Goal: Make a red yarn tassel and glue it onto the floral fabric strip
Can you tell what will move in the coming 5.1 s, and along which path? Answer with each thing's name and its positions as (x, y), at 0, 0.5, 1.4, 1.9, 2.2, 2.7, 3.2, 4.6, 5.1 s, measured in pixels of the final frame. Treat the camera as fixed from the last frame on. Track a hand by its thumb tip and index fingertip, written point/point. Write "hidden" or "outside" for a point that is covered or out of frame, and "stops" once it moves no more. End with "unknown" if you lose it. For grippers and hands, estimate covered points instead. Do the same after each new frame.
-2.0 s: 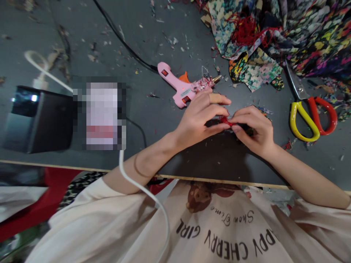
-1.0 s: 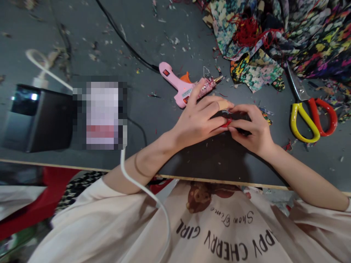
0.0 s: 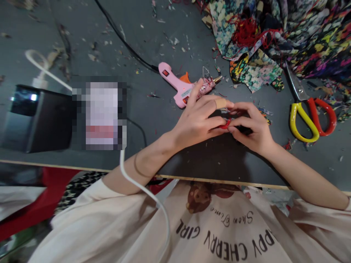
pink hot glue gun: (185, 89) (185, 89) (185, 89) (185, 89) (185, 89) (185, 89) (185, 89) (185, 89) (193, 88)
red yarn tassel: (226, 125) (226, 127) (226, 126) (226, 124) (226, 124) (226, 125) (227, 121) (230, 127) (236, 123)
left hand: (229, 128)/(222, 126) (226, 126)/(223, 127) (227, 125)/(222, 126) (225, 124)/(225, 122) (227, 126)/(226, 122) (227, 126)/(226, 123) (233, 125)/(224, 121) (224, 123)/(221, 124) (187, 85)/(196, 81)
right hand: (231, 127)/(227, 131) (233, 129)/(230, 134) (234, 125)/(234, 130) (240, 121)/(234, 122) (231, 126)/(229, 127) (243, 115)/(241, 125) (233, 124)/(224, 124) (235, 122)/(233, 131) (243, 117)/(238, 123)

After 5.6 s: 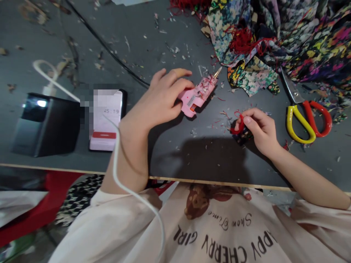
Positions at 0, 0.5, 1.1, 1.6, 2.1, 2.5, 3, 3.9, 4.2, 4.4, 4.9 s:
pink hot glue gun: (192, 96) (186, 115) (190, 122) (192, 122) (192, 122) (191, 121) (190, 122) (189, 88) (184, 89) stops
red yarn tassel: (238, 126) (238, 126) (238, 127) (238, 127) (238, 127) (238, 127) (238, 127) (238, 125) (233, 126) (230, 128) (229, 127)
left hand: (189, 99)/(192, 87) (198, 105)/(195, 108) (197, 106)/(194, 114) (196, 104)/(195, 114) (199, 104)/(194, 114) (200, 105)/(194, 113) (197, 105)/(192, 114) (182, 97)/(185, 81) (201, 105)/(214, 93) (227, 133)/(231, 124) (225, 124)/(224, 124)
right hand: (243, 117)/(241, 124) (242, 115)/(239, 127) (239, 118)/(237, 129) (238, 118)/(236, 129) (238, 118)/(236, 129) (239, 118)/(237, 129) (238, 119)/(236, 130) (238, 121)/(236, 128) (234, 124)/(232, 132) (231, 128)/(229, 135) (230, 129)/(227, 131)

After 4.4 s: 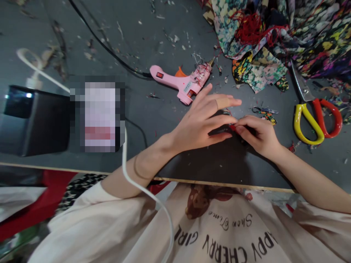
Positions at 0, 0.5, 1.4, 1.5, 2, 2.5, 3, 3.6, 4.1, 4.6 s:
left hand: (231, 132)/(236, 124) (228, 124)/(227, 123) (230, 126)/(232, 126) (230, 125)/(232, 126) (229, 124)/(231, 126) (231, 130)/(235, 127) (230, 125)/(230, 127) (230, 126)/(230, 129) (229, 126)/(230, 128) (229, 127)/(231, 130)

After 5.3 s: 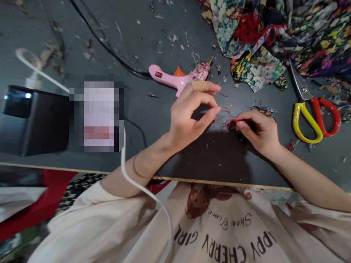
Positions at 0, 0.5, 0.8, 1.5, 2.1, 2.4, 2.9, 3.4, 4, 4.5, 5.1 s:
red yarn tassel: (235, 123) (240, 122) (239, 124) (241, 128) (241, 127) (239, 125) (241, 125) (241, 127) (236, 127) stops
left hand: (219, 105)/(217, 108) (220, 113)/(217, 111) (231, 127)/(230, 119) (226, 121)/(226, 122) (228, 123)/(229, 124) (227, 124)/(230, 125) (214, 106)/(220, 107) (228, 124)/(229, 126) (229, 124)/(228, 124) (227, 120)/(222, 123) (229, 122)/(222, 125)
right hand: (236, 122)/(233, 126) (236, 123)/(235, 125) (234, 125)/(232, 127) (263, 101)/(254, 114) (236, 128)/(236, 121) (235, 129)/(237, 122) (239, 127)/(242, 119) (236, 128)/(237, 120) (233, 128)/(234, 119) (236, 127)/(236, 118) (235, 124)/(238, 113)

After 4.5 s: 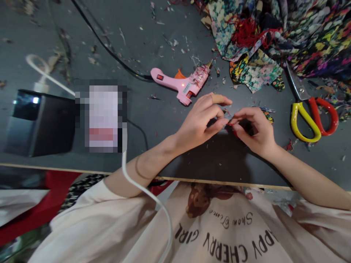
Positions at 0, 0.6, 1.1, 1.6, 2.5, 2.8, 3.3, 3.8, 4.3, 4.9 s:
red yarn tassel: (236, 128) (235, 126) (233, 122) (230, 128) (233, 131) (234, 131) (230, 124) (231, 124) (191, 110) (205, 119)
floral fabric strip: (250, 130) (250, 130) (250, 130) (250, 130) (250, 130) (250, 130) (250, 130) (250, 130) (250, 130) (241, 127)
left hand: (226, 120)/(221, 123) (228, 122)/(222, 125) (226, 117)/(220, 122) (229, 125)/(224, 129) (227, 123)/(226, 123) (227, 122)/(226, 124) (225, 113)/(222, 115) (232, 125)/(232, 119) (189, 95)/(200, 99) (204, 109)/(210, 117)
right hand: (235, 127)/(235, 118) (234, 124)/(237, 113) (233, 123)/(234, 112) (230, 126)/(226, 129) (231, 123)/(232, 127) (231, 122)/(232, 127) (226, 128)/(226, 123) (226, 129)/(225, 126) (272, 101)/(279, 110) (236, 131)/(237, 120)

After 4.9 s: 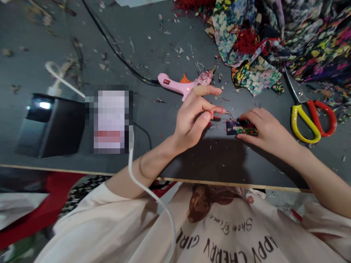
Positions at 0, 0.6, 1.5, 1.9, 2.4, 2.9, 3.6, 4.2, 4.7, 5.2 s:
red yarn tassel: (210, 121) (225, 137) (209, 122) (213, 128) (213, 126) (220, 130) (217, 131) (213, 128) (218, 130) (233, 134)
floral fabric strip: (243, 129) (240, 129) (233, 128) stops
left hand: (210, 111)/(215, 119) (231, 136)/(220, 144) (220, 121)/(217, 126) (224, 129)/(222, 133) (222, 128)/(220, 130) (216, 125)/(203, 132) (218, 129)/(218, 129) (207, 128)/(206, 126) (219, 113)/(220, 116) (231, 128)/(233, 118)
right hand: (239, 133)/(239, 122) (241, 119)/(239, 123) (252, 97)/(246, 101) (231, 124)/(235, 129) (234, 124)/(237, 130) (239, 127)/(243, 134) (240, 129)/(242, 134) (241, 130)/(242, 135) (242, 126)/(242, 130) (235, 128)/(231, 132)

